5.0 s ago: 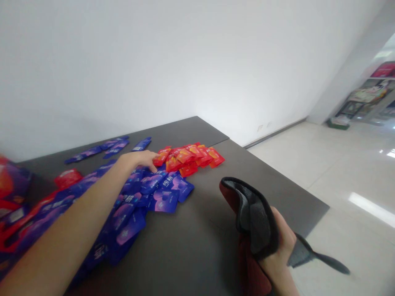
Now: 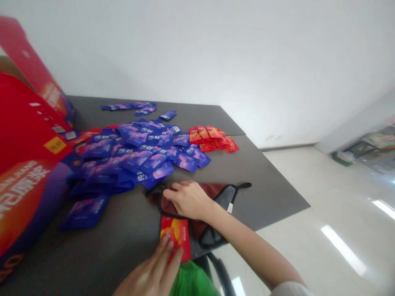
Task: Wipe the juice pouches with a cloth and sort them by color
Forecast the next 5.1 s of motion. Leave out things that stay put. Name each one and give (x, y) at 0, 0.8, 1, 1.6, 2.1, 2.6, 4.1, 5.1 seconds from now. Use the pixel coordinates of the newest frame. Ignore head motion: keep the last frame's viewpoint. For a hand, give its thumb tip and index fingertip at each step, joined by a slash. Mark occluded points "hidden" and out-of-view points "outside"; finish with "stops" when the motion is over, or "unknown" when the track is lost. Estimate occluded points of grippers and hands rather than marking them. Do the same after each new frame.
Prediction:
brown and gray cloth with black trim: (209, 210) (193, 236) (201, 218) (231, 183) (197, 236) (186, 239) (204, 195) (208, 198)
red juice pouch: hidden (179, 212) (185, 250) (163, 224) (174, 211) (171, 202) (187, 235) (178, 228)
right hand: (170, 200)/(168, 199) (162, 246)/(155, 244) (164, 222)/(157, 220) (240, 172)/(240, 179) (158, 252)/(152, 252) (164, 230)/(158, 230) (168, 192)/(165, 189) (174, 193)/(171, 190)

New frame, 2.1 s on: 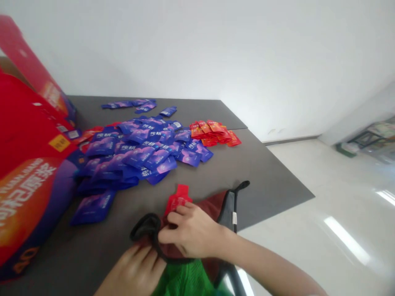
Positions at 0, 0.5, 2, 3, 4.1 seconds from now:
brown and gray cloth with black trim: (204, 226) (193, 229) (209, 188) (213, 191) (262, 194)
red juice pouch: (179, 204) (176, 196) (193, 227) (184, 221) (202, 105)
left hand: (147, 258)/(165, 256) (171, 253)/(184, 249) (184, 259)/(197, 251) (173, 252)/(185, 242) (209, 96)/(200, 100)
right hand: (167, 242)/(161, 242) (171, 221)/(166, 221) (173, 185)/(169, 183) (179, 186)/(175, 184) (268, 188)/(264, 186)

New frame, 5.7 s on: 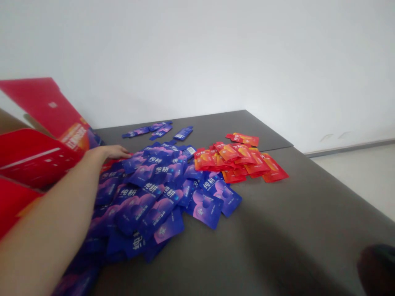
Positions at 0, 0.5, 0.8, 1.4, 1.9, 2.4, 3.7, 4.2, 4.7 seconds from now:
red juice pouch: (110, 164) (127, 154) (134, 125) outside (182, 294) outside (185, 294) outside (203, 293)
left hand: (133, 151)/(130, 151) (139, 150)/(133, 150) (143, 103)/(134, 103) (192, 293)/(192, 267) outside outside outside outside outside

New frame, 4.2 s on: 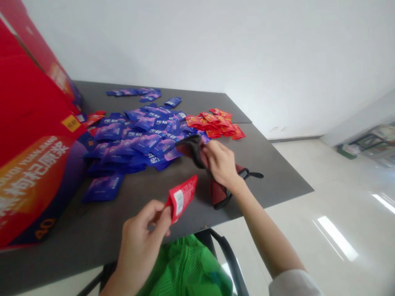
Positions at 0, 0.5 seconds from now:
brown and gray cloth with black trim: (217, 173) (210, 208)
red juice pouch: (182, 198) (195, 182)
left hand: (172, 210)/(173, 217) (169, 221)/(182, 219)
right hand: (204, 149)/(201, 153) (189, 202)/(186, 205)

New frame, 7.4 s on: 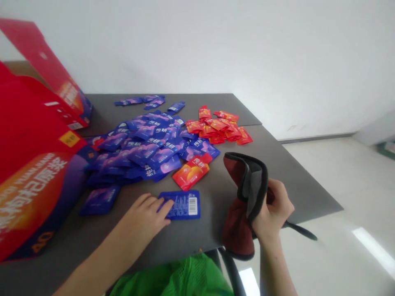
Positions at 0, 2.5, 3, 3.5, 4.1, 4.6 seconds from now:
brown and gray cloth with black trim: (244, 201) (178, 242) (176, 243) (195, 182) (176, 218) (186, 216)
blue juice pouch: (181, 205) hidden (166, 209) (140, 213) (152, 220) (155, 225)
right hand: (261, 183)/(257, 184) (142, 258)/(137, 258) (145, 243)/(142, 242) (196, 161)/(197, 170) (138, 215)/(133, 213) (145, 213)/(143, 210)

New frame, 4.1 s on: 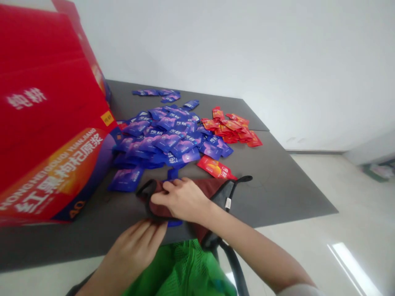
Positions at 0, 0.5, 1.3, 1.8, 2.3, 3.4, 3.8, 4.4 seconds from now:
brown and gray cloth with black trim: (197, 201) (206, 201) (261, 188) (305, 193) (247, 210) (259, 199) (258, 195) (257, 187)
red juice pouch: (215, 169) (215, 169) (215, 169) (221, 166) (210, 179) (224, 211) (228, 209) (234, 208)
blue juice pouch: (175, 201) (180, 205) (167, 157) (184, 169) stops
left hand: (149, 234)/(166, 224) (161, 228)/(177, 223) (166, 143)/(160, 147) (212, 178)/(213, 167) (201, 217)/(208, 205) (220, 234)/(223, 229) (223, 233)/(227, 226) (229, 223)/(232, 226)
right hand: (165, 194)/(159, 193) (171, 194)/(167, 191) (269, 173)/(270, 179) (312, 186)/(317, 189) (226, 190)/(222, 195) (238, 183)/(236, 188) (226, 180)/(224, 182) (226, 174)/(225, 176)

